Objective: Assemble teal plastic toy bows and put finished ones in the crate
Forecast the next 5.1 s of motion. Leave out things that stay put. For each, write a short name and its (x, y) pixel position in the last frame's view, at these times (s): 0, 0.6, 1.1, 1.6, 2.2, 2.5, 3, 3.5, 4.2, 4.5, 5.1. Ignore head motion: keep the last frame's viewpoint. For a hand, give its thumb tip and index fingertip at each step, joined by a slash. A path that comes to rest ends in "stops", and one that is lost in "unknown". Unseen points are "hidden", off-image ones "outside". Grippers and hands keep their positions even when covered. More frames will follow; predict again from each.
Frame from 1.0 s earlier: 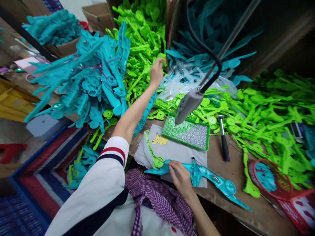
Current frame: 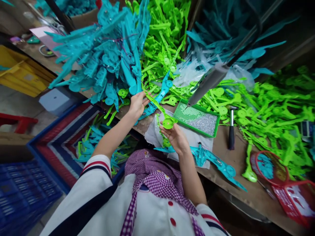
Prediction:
green plastic bow limb cover: (160, 110) (165, 139) (161, 134) (161, 134) (161, 133) (161, 132) (163, 134) (164, 135) (162, 129) stops
left hand: (147, 90)/(146, 91) (151, 124)/(156, 121) (149, 115)/(155, 111) (157, 122)/(159, 118) (158, 122)/(159, 120) (158, 122)/(159, 120) (159, 124)/(160, 122) (159, 124)/(160, 122) (167, 142)/(168, 134) stops
right hand: (174, 122)/(163, 121) (173, 156)/(171, 146) (168, 149)/(165, 140) (166, 147)/(164, 139) (166, 146)/(164, 141) (167, 147)/(165, 141) (169, 154)/(164, 144) (170, 153)/(166, 145) (172, 146)/(166, 137) stops

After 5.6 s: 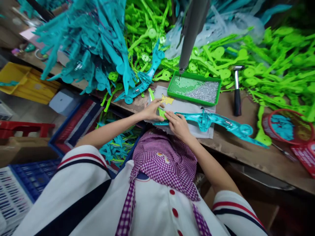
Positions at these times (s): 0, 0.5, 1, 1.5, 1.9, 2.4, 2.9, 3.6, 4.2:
green plastic bow limb cover: (157, 107) (160, 111) (157, 109) (156, 105) (156, 105) (155, 104) (157, 104) (163, 112) (162, 111)
gray electric screwdriver: (192, 29) (192, 29) (192, 29) (192, 29) (192, 29) (192, 29) (192, 29) (192, 29) (193, 45)
left hand: (163, 121)/(164, 108) (156, 103)/(156, 99) (155, 103)/(156, 99) (151, 97)/(153, 96) (154, 98)/(151, 97) (153, 90)/(152, 94) (156, 96)/(155, 96) (159, 107)/(160, 100) (158, 107)/(159, 100)
right hand: (170, 121)/(163, 114) (172, 122)/(165, 117) (154, 102)/(152, 98) (158, 117)/(155, 109) (159, 118)/(156, 110) (160, 119)/(155, 110) (161, 119)/(157, 110) (181, 82)/(186, 64) (182, 47)/(183, 53)

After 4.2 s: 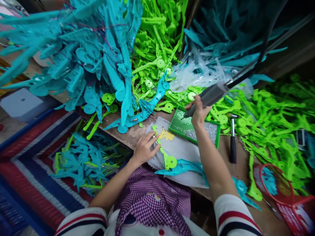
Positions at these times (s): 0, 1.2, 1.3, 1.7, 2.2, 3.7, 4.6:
gray electric screwdriver: (208, 98) (168, 102) (166, 102) (161, 103) (202, 100) (196, 120) (174, 132)
right hand: (196, 96)/(194, 98) (153, 104)/(154, 107) (153, 104)/(154, 107) (149, 107)/(152, 109) (185, 98)/(176, 99) (182, 125)/(174, 119) (154, 136)/(158, 134)

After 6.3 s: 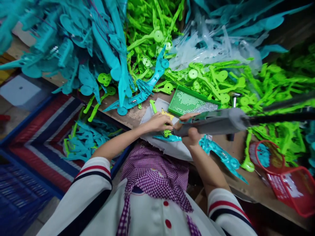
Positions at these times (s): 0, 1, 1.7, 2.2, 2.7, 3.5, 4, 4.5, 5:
teal plastic bow body: (205, 144) (205, 144) (188, 134) (190, 133) (191, 138) (193, 131) (190, 130) (193, 134) (195, 133)
green plastic bow limb cover: (160, 121) (158, 122) (150, 113) (152, 112) (155, 112) stops
gray electric screwdriver: hidden (214, 128) (235, 91) (261, 49) stops
green plastic bow limb half: hidden hidden hidden hidden hidden hidden (247, 117) (271, 142) (255, 139)
thin red bow string: hidden hidden hidden (218, 145) (229, 134) (234, 142) (232, 143) (237, 144) (210, 126)
left hand: (171, 127)/(172, 128) (171, 129)/(171, 129) (158, 116)/(159, 115) (159, 124)/(162, 119) (231, 139)/(235, 132) (196, 142)/(194, 141) (214, 141)/(211, 139) (209, 137)/(208, 137) (209, 122)/(203, 119)

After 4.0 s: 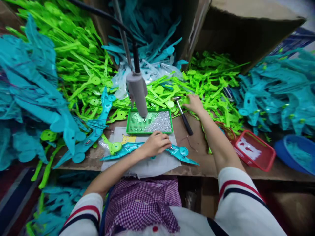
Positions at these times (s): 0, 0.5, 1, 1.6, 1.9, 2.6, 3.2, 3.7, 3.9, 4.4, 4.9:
teal plastic bow body: (150, 145) (153, 147) (153, 146) (153, 146) (153, 146) (153, 146) (155, 146) (153, 148) (153, 148) (149, 152) (150, 150)
green plastic bow limb half: (193, 111) (203, 128) (199, 128) (188, 139) (190, 139) (192, 139) (192, 138) (194, 133) (194, 133) (191, 142) (191, 145)
thin red bow string: (185, 140) (186, 140) (161, 135) (155, 138) (155, 139) (156, 138) (167, 144) (170, 135) (178, 138) (170, 150) (177, 144)
left hand: (171, 145)/(170, 144) (165, 144)/(166, 144) (157, 132)/(154, 131) (154, 129)/(151, 129) (156, 131)/(154, 131) (154, 132)/(152, 132) (166, 144)/(166, 144) (157, 140)/(158, 140) (159, 137)/(158, 137) (159, 150)/(159, 151) (156, 142)/(153, 144)
right hand: (182, 101)/(186, 96) (198, 131)/(211, 119) (193, 136)/(204, 127) (183, 155)/(185, 145) (180, 152)/(182, 144) (183, 152)/(184, 141) (183, 150)/(184, 138) (182, 124)/(175, 125) (195, 121)/(187, 122) (178, 152)/(177, 150) (197, 151)/(195, 153)

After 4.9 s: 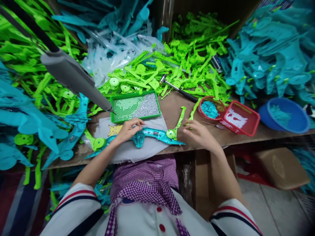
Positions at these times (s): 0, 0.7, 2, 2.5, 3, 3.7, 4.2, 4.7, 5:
thin red bow string: (165, 126) (175, 117) (178, 129) (181, 124) (181, 119) stops
left hand: (143, 127)/(140, 130) (185, 128)/(181, 107) (177, 129)/(178, 128) (180, 125)/(180, 124) (179, 134)/(180, 127) stops
right hand: (184, 129)/(184, 131) (174, 123)/(170, 111) (179, 128)/(178, 130) (182, 124)/(180, 126) (185, 113)/(184, 117) (184, 114)/(184, 117) (181, 115)/(183, 114) stops

